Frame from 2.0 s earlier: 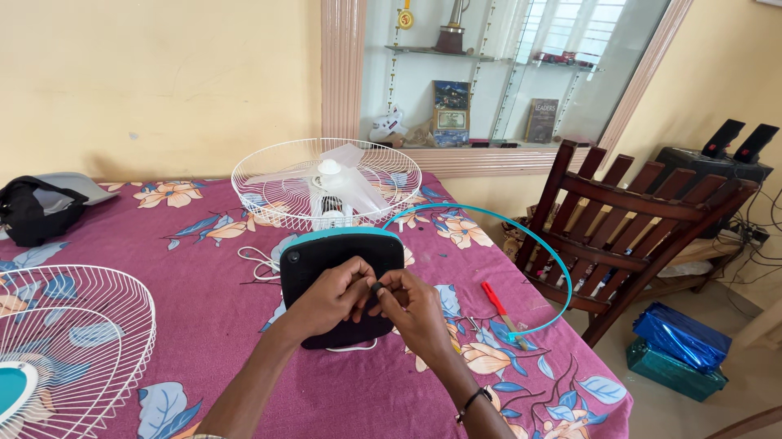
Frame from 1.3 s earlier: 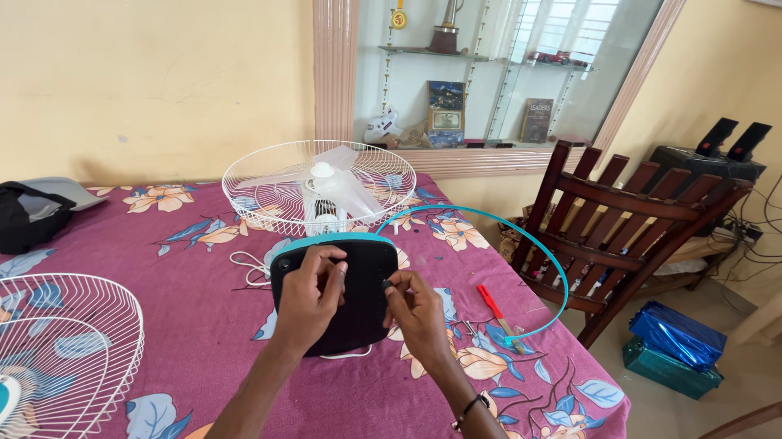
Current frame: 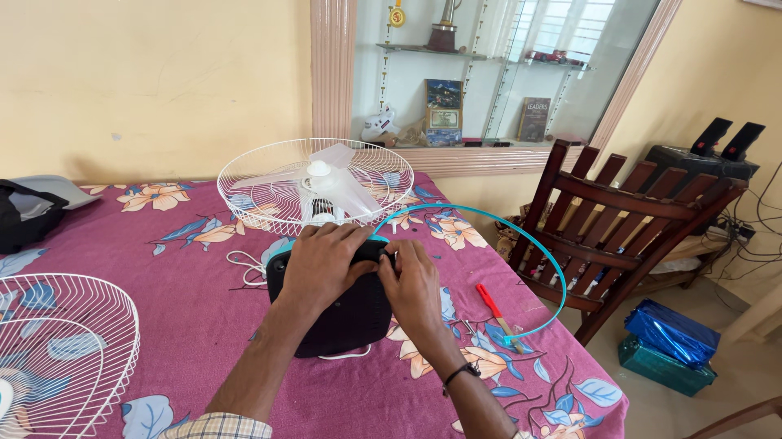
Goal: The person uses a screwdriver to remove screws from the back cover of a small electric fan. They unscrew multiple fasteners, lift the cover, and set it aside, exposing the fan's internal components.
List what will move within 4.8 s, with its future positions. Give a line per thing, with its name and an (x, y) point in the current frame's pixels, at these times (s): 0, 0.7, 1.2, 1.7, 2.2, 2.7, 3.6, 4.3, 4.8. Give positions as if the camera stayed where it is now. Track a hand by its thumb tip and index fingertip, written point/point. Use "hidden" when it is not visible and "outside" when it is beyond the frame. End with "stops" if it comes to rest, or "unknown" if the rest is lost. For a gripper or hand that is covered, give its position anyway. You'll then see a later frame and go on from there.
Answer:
yellow-handled screwdriver: hidden hidden hidden hidden (436, 345) (430, 339) (408, 295) (405, 291) (398, 292)
right hand: (382, 257)/(390, 251) (382, 251)/(398, 224) (384, 254)/(383, 239) (391, 260)/(390, 245) (447, 311)/(447, 301) (433, 349)/(436, 337) (406, 302)/(404, 276) (406, 301)/(402, 274) (397, 299)/(400, 273)

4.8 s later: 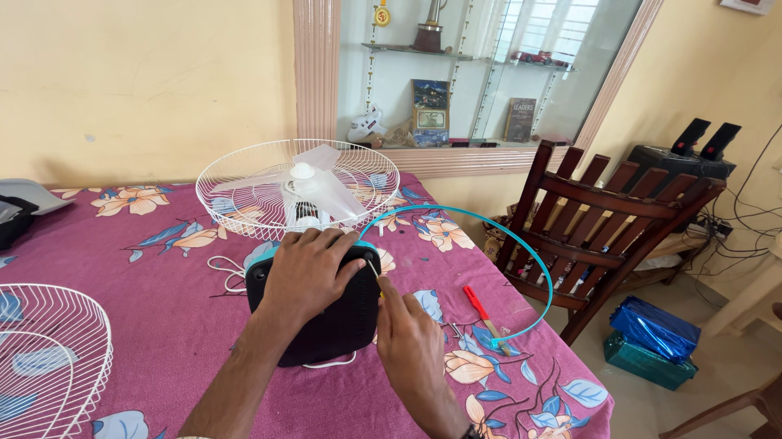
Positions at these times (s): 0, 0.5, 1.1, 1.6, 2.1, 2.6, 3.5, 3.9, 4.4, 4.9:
yellow-handled screwdriver: (384, 296) (383, 297) (404, 301) (393, 297) (391, 291) (392, 290) (389, 300) (402, 296) (393, 291) (390, 286)
right hand: (383, 304)/(386, 277) (396, 293)/(379, 282) (404, 304)/(394, 290) (393, 308)/(392, 285) (390, 299)/(390, 276) (393, 295)/(390, 275) (400, 298)/(381, 299) (396, 301)/(397, 279) (392, 300)/(389, 276) (390, 296)/(389, 273)

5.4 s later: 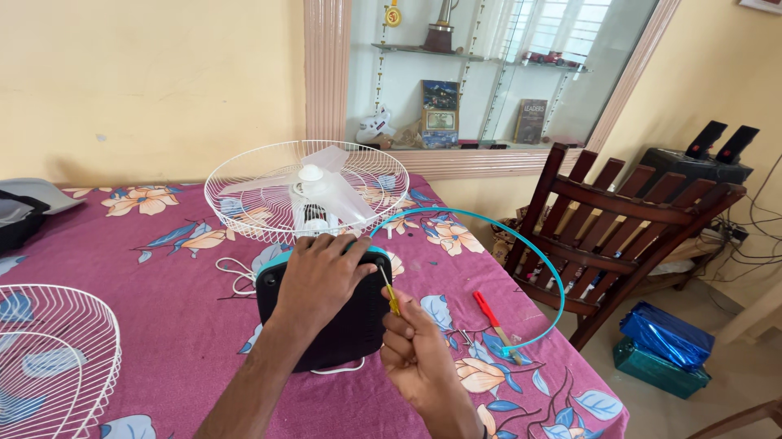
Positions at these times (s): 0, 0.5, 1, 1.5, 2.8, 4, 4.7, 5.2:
yellow-handled screwdriver: (393, 301) (401, 307) (417, 302) (404, 294) (401, 291) (404, 307) (406, 299) (403, 297)
right hand: (405, 300)/(386, 294) (414, 306)/(395, 307) (412, 310)/(413, 284) (407, 309)/(402, 287) (401, 305)/(401, 282) (415, 300)/(396, 304) (406, 312)/(406, 290) (405, 307)/(404, 288)

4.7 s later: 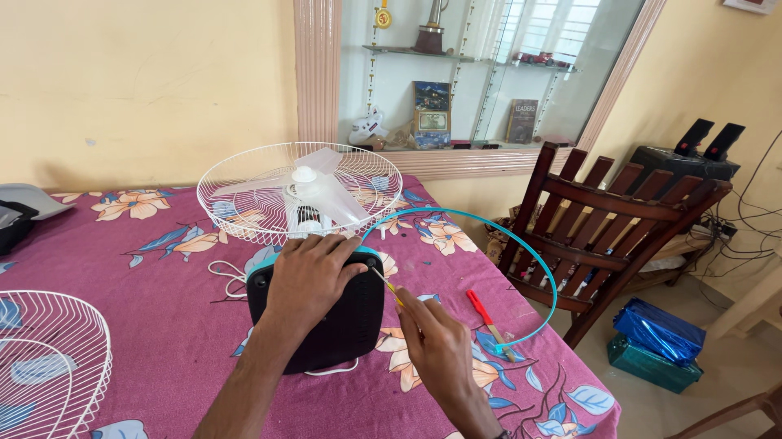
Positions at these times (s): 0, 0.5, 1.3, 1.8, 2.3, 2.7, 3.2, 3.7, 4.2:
right hand: (399, 311)/(399, 289) (398, 306)/(397, 287) (398, 309)/(394, 281) (403, 309)/(393, 274) (402, 295)/(385, 291) (406, 302)/(391, 294) (396, 318)/(394, 292) (396, 307)/(392, 286) (397, 309)/(392, 283)

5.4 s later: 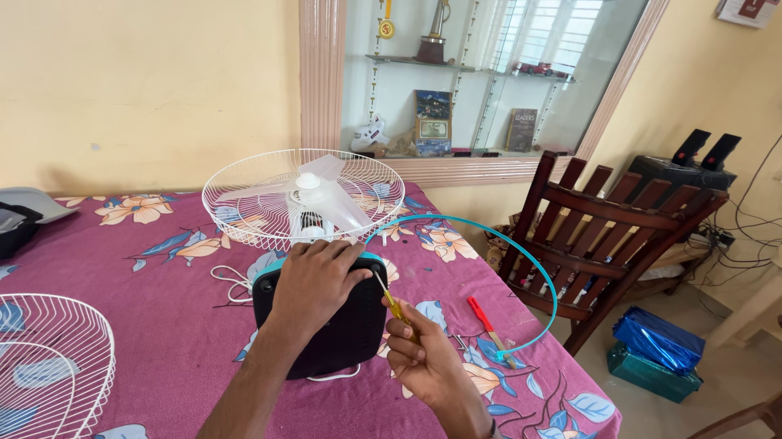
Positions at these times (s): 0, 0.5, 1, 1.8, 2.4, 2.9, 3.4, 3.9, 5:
yellow-handled screwdriver: (395, 307) (417, 308) (406, 298) (398, 298) (392, 301) (396, 312) (402, 299) (400, 296) (390, 306)
right hand: (406, 305)/(387, 303) (409, 311)/(410, 291) (406, 312)/(400, 290) (406, 321)/(391, 289) (398, 306)/(391, 300) (409, 309)/(399, 315) (400, 310)/(397, 290) (408, 319)/(394, 286) (404, 302)/(383, 298)

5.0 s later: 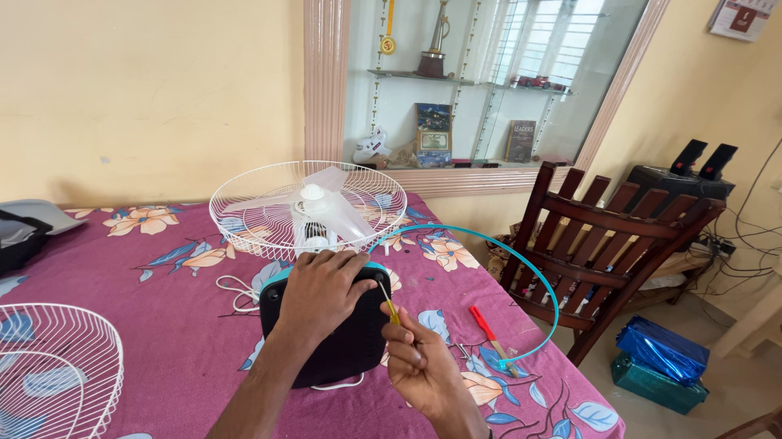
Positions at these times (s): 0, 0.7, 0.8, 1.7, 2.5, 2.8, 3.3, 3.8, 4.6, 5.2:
right hand: (408, 310)/(387, 306) (402, 317)/(400, 298) (400, 316)/(397, 297) (400, 319)/(395, 293) (406, 313)/(388, 306) (409, 318)/(399, 316) (398, 321)/(398, 301) (399, 313)/(398, 294) (401, 302)/(391, 306) (414, 312)/(394, 313)

